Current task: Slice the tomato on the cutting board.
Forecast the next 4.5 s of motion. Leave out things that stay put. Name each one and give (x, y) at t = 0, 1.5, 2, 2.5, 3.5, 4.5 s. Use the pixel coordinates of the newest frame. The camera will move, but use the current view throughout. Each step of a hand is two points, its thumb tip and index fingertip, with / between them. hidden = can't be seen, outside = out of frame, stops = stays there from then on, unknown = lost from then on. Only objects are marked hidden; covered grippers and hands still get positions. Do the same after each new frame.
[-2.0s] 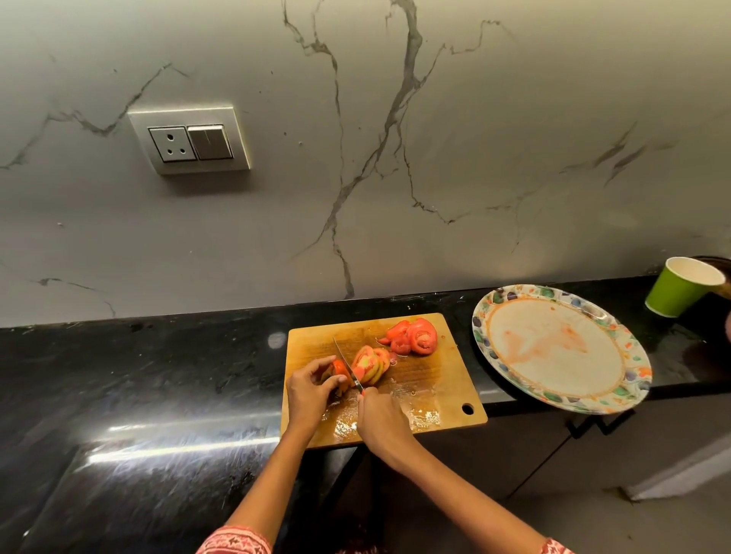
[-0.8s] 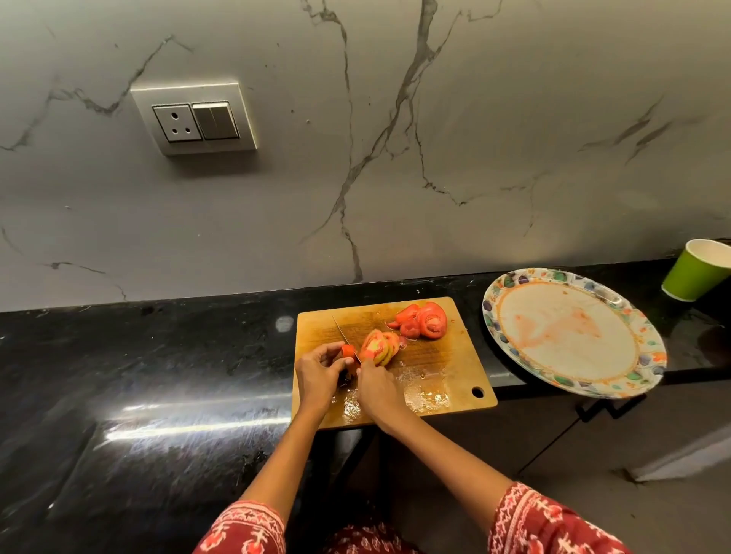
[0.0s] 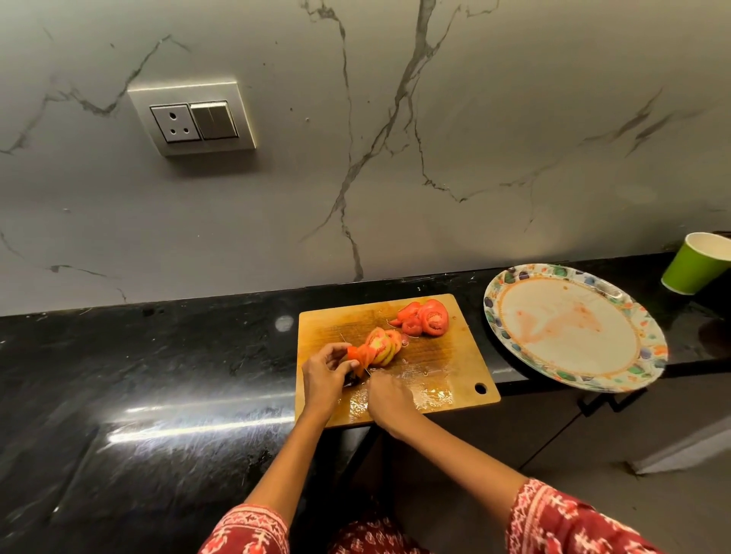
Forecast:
red-handled knife: (364, 368) (359, 353) (360, 353) (358, 349) (360, 361) (364, 366)
left hand: (355, 363)/(351, 347) (344, 352)/(338, 336) (349, 351)/(345, 340) (350, 353)/(348, 341) (349, 355)/(349, 345) (357, 365)/(350, 340)
right hand: (380, 384)/(377, 381) (369, 368)/(372, 380) (371, 370)/(374, 374) (367, 361)/(369, 368) (369, 372)/(374, 375) (373, 373)/(374, 374)

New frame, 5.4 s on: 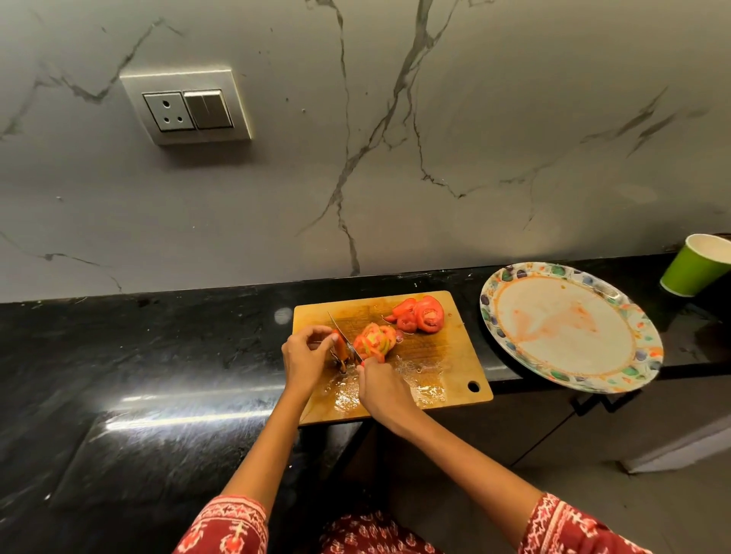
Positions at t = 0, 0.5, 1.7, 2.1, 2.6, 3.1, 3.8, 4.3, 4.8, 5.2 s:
red-handled knife: (352, 350) (354, 346) (341, 342) (352, 360) (359, 370) (359, 364) (369, 363) (368, 337) (365, 324) (359, 331)
orange-red tomato: (340, 346) (344, 343) (338, 343) (337, 342) (331, 340) (333, 342) (320, 360) (325, 353) (343, 360) (355, 356)
left hand: (334, 337)/(332, 330) (341, 342)/(338, 329) (338, 350)/(338, 338) (335, 346)/(333, 333) (333, 343)/(332, 332) (342, 357)/(335, 335) (329, 371)/(310, 342) (335, 361)/(320, 337) (341, 363)/(342, 345) (360, 376)/(353, 339)
right hand: (360, 360)/(364, 367) (361, 358)/(364, 367) (347, 355)/(351, 371) (358, 370)/(364, 378) (370, 379)/(375, 384) (374, 385)/(370, 377) (379, 378)/(382, 388) (382, 359)/(385, 374) (382, 354)/(381, 366) (379, 366)/(376, 382)

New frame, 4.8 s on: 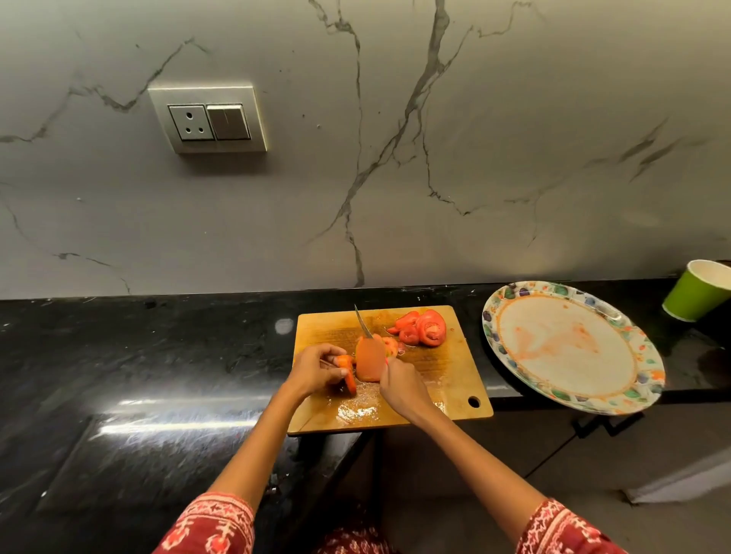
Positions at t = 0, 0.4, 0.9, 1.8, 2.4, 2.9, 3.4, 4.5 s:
red-handled knife: (368, 334) (362, 341) (364, 360) (366, 365) (359, 366) (352, 356) (363, 372) (359, 377)
left hand: (343, 372)/(344, 354) (361, 386)/(355, 348) (357, 373)/(349, 347) (352, 366)/(347, 347) (348, 366)/(346, 352) (348, 365)/(345, 352) (351, 361)/(349, 350) (346, 369)/(343, 365)
right hand: (384, 365)/(382, 377) (380, 376)/(376, 392) (371, 377)/(370, 392) (373, 381)/(373, 396) (366, 381)/(369, 392) (357, 370)/(360, 379) (368, 388)/(371, 397) (364, 389)/(368, 398)

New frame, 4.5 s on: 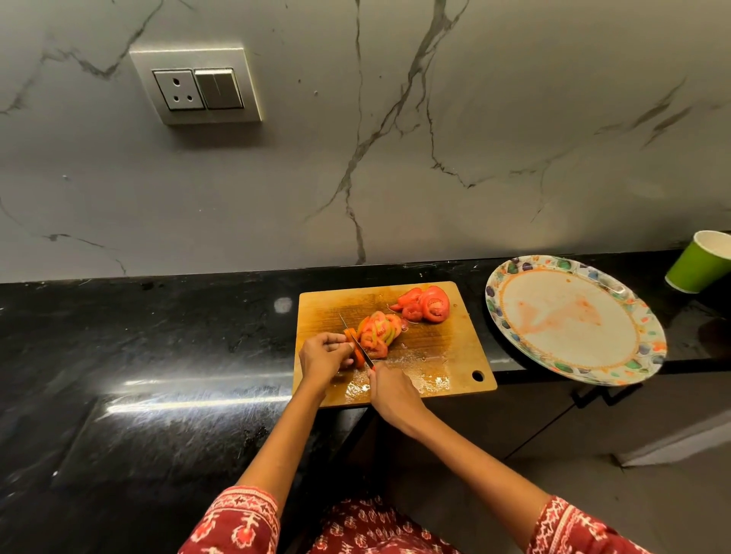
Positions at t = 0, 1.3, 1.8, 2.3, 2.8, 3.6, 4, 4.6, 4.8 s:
red-handled knife: (363, 354) (367, 356) (369, 361) (367, 360) (376, 365) (373, 360) (379, 375) stops
left hand: (350, 346)/(347, 342) (358, 352)/(359, 357) (360, 353)/(360, 355) (357, 352)/(357, 354) (363, 358)/(358, 358) (360, 359)/(353, 365) (360, 356)/(352, 356) (357, 356)/(354, 365) (356, 352)/(355, 364)
right hand: (369, 366)/(373, 374) (372, 370)/(375, 373) (377, 377)/(381, 382) (375, 374)/(378, 375) (379, 376)/(382, 387) (377, 372)/(380, 391) (382, 386)/(387, 407) stops

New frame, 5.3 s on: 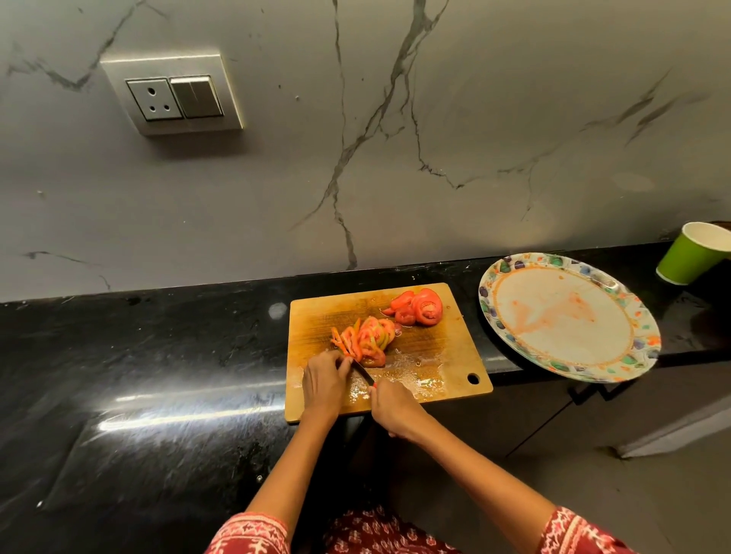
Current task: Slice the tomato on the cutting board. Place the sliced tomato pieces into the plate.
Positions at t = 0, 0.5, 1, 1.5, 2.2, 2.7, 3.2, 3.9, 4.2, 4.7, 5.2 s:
red-handled knife: (364, 375) (369, 386) (359, 375) (351, 365) (358, 376) (357, 374) (415, 323) (424, 295) (438, 294) (480, 314) (471, 325)
orange-red tomato: (343, 345) (334, 346) (330, 341) (333, 346) (329, 344) (325, 347) (360, 339) (371, 321) stops
left hand: (349, 356)/(348, 365) (337, 362)/(335, 379) (337, 350)/(338, 364) (338, 356)/(333, 344) (333, 357)/(330, 361) (321, 356)/(317, 361) (373, 366)/(342, 340) (371, 339)/(357, 300) (362, 345)/(345, 312) (346, 326)/(347, 312) (334, 329)/(334, 313)
right hand: (370, 385)/(375, 403) (382, 402)/(387, 413) (369, 390)/(372, 397) (365, 396)/(363, 388) (372, 408)/(372, 402) (380, 400)/(375, 393) (415, 344)/(424, 350) (417, 321)/(424, 305) (430, 312)/(437, 311) (491, 332)/(494, 323) (442, 317)/(442, 304)

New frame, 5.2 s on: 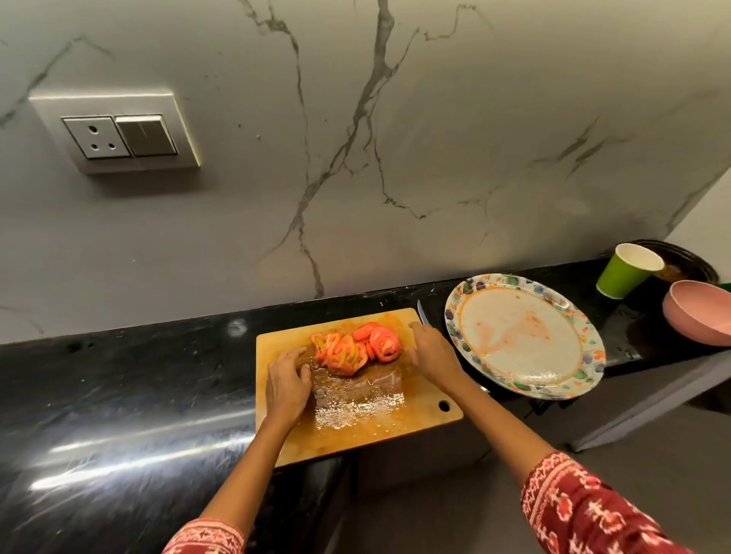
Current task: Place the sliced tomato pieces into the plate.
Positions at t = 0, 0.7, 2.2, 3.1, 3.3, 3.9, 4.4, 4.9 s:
pile of red tomato slices: (378, 342) (382, 343) (394, 349) stops
thin tomato slice: hidden hidden hidden (418, 326) (447, 339) (583, 316) (582, 317) (589, 313)
round red tomato slice: hidden hidden (381, 340) (388, 332) (411, 336) (521, 334) (542, 320) (575, 306)
left hand: (305, 366)/(304, 349) (327, 356)/(324, 336) (385, 348)/(382, 341) (377, 331)/(380, 328) (399, 335)/(403, 333) (508, 330)/(512, 328) (531, 315)/(533, 312) (552, 302)/(548, 296)
right hand: (412, 346)/(411, 331) (403, 338)/(401, 333) (405, 323)/(406, 316) (418, 325)/(421, 316) (446, 336)/(453, 329) (579, 310)/(588, 312) (584, 303)/(594, 308) (582, 301)/(583, 293)

